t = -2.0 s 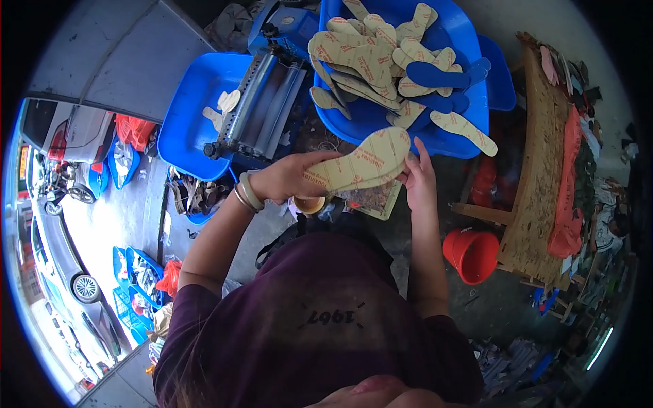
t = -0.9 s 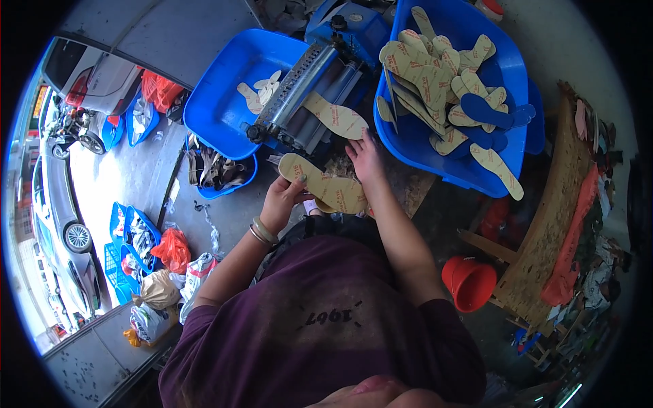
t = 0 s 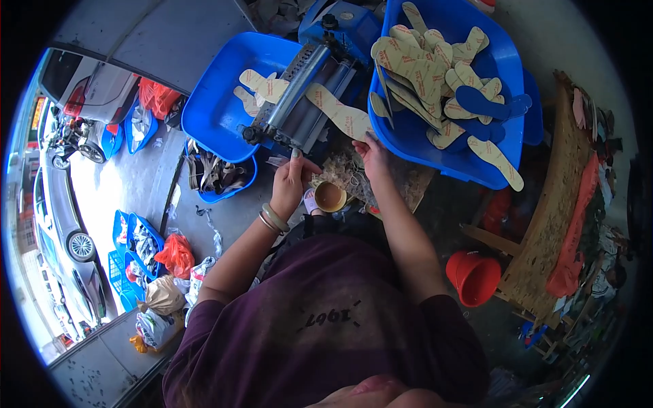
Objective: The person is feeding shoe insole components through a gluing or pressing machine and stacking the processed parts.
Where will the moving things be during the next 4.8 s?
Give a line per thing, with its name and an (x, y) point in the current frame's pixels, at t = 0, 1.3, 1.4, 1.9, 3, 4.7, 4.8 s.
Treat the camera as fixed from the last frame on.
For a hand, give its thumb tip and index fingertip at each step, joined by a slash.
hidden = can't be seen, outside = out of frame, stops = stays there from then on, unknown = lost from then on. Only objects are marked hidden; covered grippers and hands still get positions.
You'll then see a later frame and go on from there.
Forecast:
tan insole with red print: (342, 114) (271, 83) hidden hidden hidden hidden hidden
tan insole with red print: (381, 107) (344, 153) (355, 133) (337, 106) hidden hidden hidden
tan insole with red print: hidden (400, 133) (400, 133) (400, 133) (342, 143) hidden hidden
tan insole with red print: (496, 161) (496, 161) (496, 161) (496, 161) (495, 162) (338, 105) (337, 105)
left hand: (303, 156)/(316, 168) (298, 144)/(290, 137) (298, 130)/(286, 119) (387, 154)/(378, 149) (350, 160)/(359, 154) (331, 185)/(337, 184) (335, 177)/(339, 173)
right hand: (365, 134)/(365, 130) (379, 178)/(373, 164) (377, 166)/(375, 158) (353, 157)/(356, 147) (515, 177)/(519, 184) (368, 126)/(369, 120) (367, 124)/(367, 119)

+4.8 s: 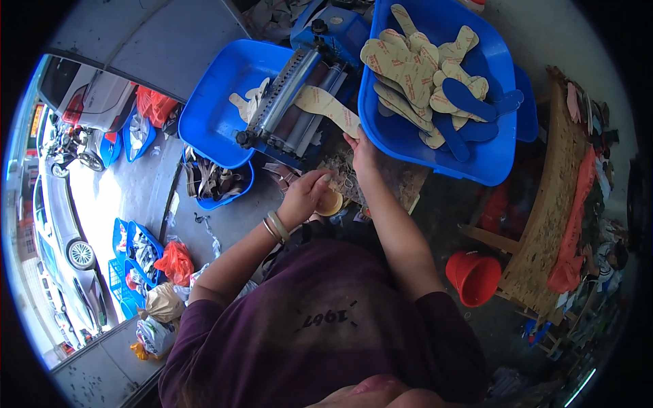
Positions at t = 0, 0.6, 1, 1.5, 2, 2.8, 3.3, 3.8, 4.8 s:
tan insole with red print: (329, 108) (277, 74) (277, 74) hidden hidden hidden hidden hidden hidden
blue and tan insole: (469, 100) (465, 98) (464, 107) (479, 149) (359, 141) (295, 104) (295, 104) hidden hidden
stack of tan insoles: (398, 65) (408, 68) (409, 74) (299, 59) (233, 107) (309, 142) (265, 135) (269, 131) (310, 127)
tan insole with red print: hidden hidden hidden hidden hidden (321, 146) (336, 130) (320, 114) (255, 95)
left hand: (327, 179)/(332, 174) (382, 78)/(395, 43) (379, 75)/(394, 50) (290, 107)/(288, 98) (246, 160)/(244, 147) (304, 186)/(298, 169) (266, 184)/(263, 170) (280, 182)/(273, 168) (307, 180)/(294, 160)
right hand: (359, 126)/(359, 121) (460, 115)/(475, 97) (445, 92)/(459, 80) (501, 171)/(505, 164) (418, 165)/(416, 154) (328, 181)/(325, 163) (362, 153)/(358, 142) (345, 130)/(349, 118) (355, 167)/(352, 155)

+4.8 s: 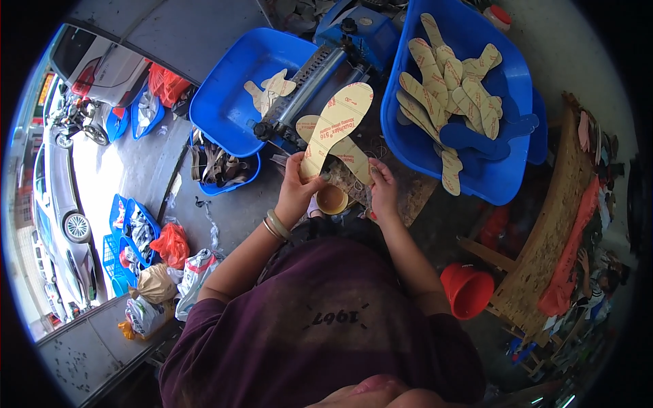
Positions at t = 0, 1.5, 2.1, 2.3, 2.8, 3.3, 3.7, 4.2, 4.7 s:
stack of tan insoles: (333, 128) (353, 109) (332, 92) (332, 92) hidden hidden hidden hidden hidden
tan insole with red print: (345, 151) (288, 81) hidden hidden hidden hidden hidden hidden hidden
tan insole with red print: (451, 171) (451, 171) (453, 176) (435, 159) (354, 144) (339, 112) (320, 100) (320, 100) hidden
blue and tan insole: (470, 140) (470, 140) (470, 140) (470, 140) (465, 142) (482, 148) (374, 167) (355, 113) (334, 99)
left hand: (323, 179)/(311, 158) (302, 183)/(301, 196) (364, 190)/(368, 183) (390, 208)/(404, 202) (364, 169)/(373, 168) (350, 128)/(358, 130) (315, 163)/(319, 156) (300, 178)/(305, 170) (412, 127)/(433, 107)
right hand: (369, 172)/(368, 159) (364, 132)/(362, 128) (454, 196)/(455, 178) (448, 215)/(445, 201) (457, 147)/(455, 123) (490, 176)/(495, 165) (393, 191)/(392, 183) (367, 134)/(364, 129) (375, 177)/(370, 170)

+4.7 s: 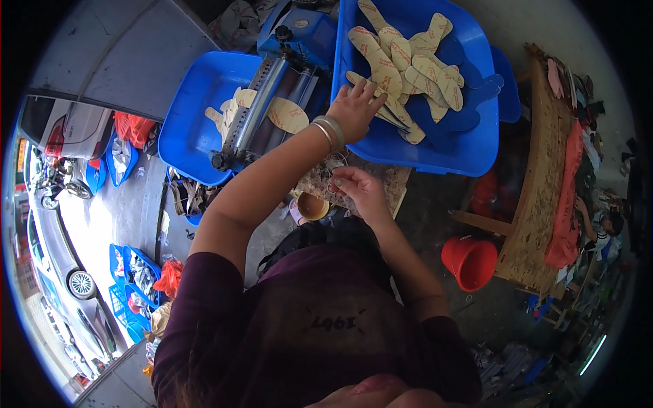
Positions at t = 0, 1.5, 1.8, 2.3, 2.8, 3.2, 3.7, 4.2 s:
tan insole with red print: hidden (307, 135) (291, 128) (247, 112) (247, 112) hidden hidden hidden
tan insole with red print: hidden (254, 205) (275, 191) (303, 164) (302, 155) (298, 122) (273, 117) (273, 117)
tan insole with red print: hidden (267, 213) (278, 202) (285, 161) (286, 174) (289, 185) (299, 183) (316, 136)
left hand: (368, 119)/(384, 94) (223, 216)/(245, 204) (241, 202)/(266, 191) (278, 170)/(266, 150) (279, 171)/(291, 166) (268, 180)/(282, 175) (281, 171)/(297, 170) (297, 163)/(302, 156)
right hand: (340, 180)/(334, 173) (325, 163)/(329, 136) (309, 158)/(317, 126) (312, 215)/(325, 168) (317, 201)/(319, 161) (318, 150)/(318, 116) (355, 159)/(353, 146) (350, 166)/(346, 160)

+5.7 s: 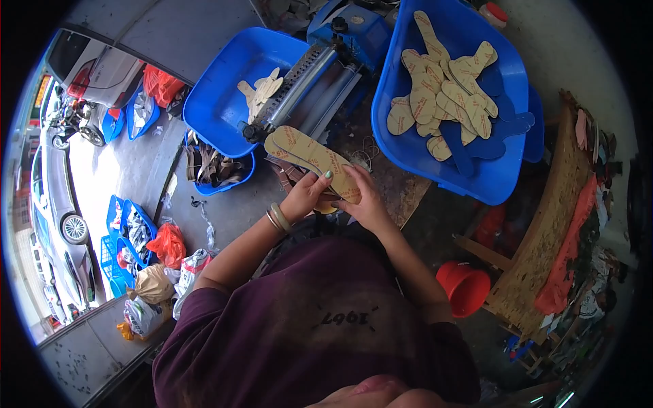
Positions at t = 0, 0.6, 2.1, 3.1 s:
tan insole with red print: (318, 158) (340, 119) hidden hidden
tan insole with red print: (301, 163) (309, 173) (327, 108) (327, 108)
tan insole with red print: hidden (424, 89) (416, 81) (341, 121)
left hand: (327, 173)/(337, 175) (316, 183)/(324, 183) (348, 147)/(349, 146) (356, 145)/(363, 148)
right hand: (336, 203)/(347, 166) (353, 149)/(363, 122) (428, 106)/(427, 102) (464, 127)/(475, 100)

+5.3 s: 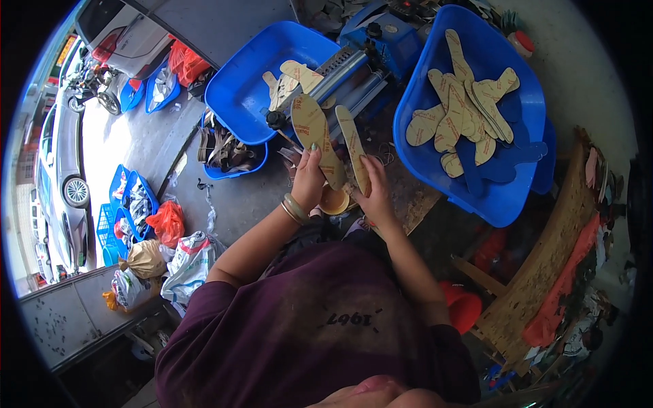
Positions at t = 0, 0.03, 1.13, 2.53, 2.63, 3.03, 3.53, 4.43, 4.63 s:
tan insole with red print: (353, 148) (359, 145) (323, 91) hidden hidden hidden hidden hidden hidden
tan insole with red print: (317, 139) (312, 138) (382, 150) (311, 61) (311, 61) hidden hidden hidden hidden
tan insole with red print: hidden hidden hidden (370, 134) (350, 138) (357, 137) (342, 109) (342, 109) hidden
tan insole with red print: hidden hidden hidden (453, 97) (453, 97) (446, 95) (415, 125) (359, 124) (353, 111)
small stack of tan insoles: hidden hidden hidden hidden hidden hidden (419, 153) (321, 178) (324, 180)
left hand: (316, 148)/(326, 139) (312, 147)/(322, 138) (332, 161)/(334, 144) (370, 169)/(378, 163) (364, 168)/(372, 165) (359, 159)/(365, 158) (349, 142)/(366, 139) (309, 163)/(328, 154) (309, 164)/(327, 153)
right hand: (355, 189)/(362, 157) (359, 184)/(365, 154) (398, 187)/(395, 179) (408, 157)/(416, 144) (423, 142)/(428, 130) (455, 127)/(466, 100) (412, 154)/(423, 121) (382, 152)/(374, 128) (377, 135)/(367, 111)

